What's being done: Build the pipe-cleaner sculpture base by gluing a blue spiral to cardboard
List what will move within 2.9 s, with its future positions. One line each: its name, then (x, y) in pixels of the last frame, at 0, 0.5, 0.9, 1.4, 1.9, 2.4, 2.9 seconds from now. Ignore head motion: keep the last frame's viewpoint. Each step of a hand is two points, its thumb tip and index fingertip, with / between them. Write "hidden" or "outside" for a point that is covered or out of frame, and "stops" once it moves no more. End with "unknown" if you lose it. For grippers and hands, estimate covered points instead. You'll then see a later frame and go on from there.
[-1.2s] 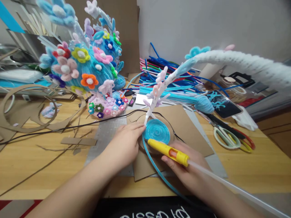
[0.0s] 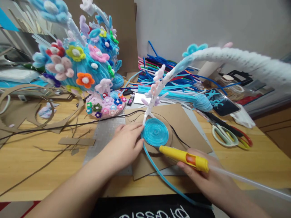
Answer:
yellow hot glue pen: (184, 157) (191, 154) (197, 151) (197, 143) (189, 130) (191, 132) (195, 141)
right hand: (178, 161)/(186, 168) (186, 159)/(191, 165) (191, 156)/(188, 154) (194, 148)/(194, 149) (186, 133)/(185, 134) (186, 136)/(185, 136) (191, 146)/(188, 144)

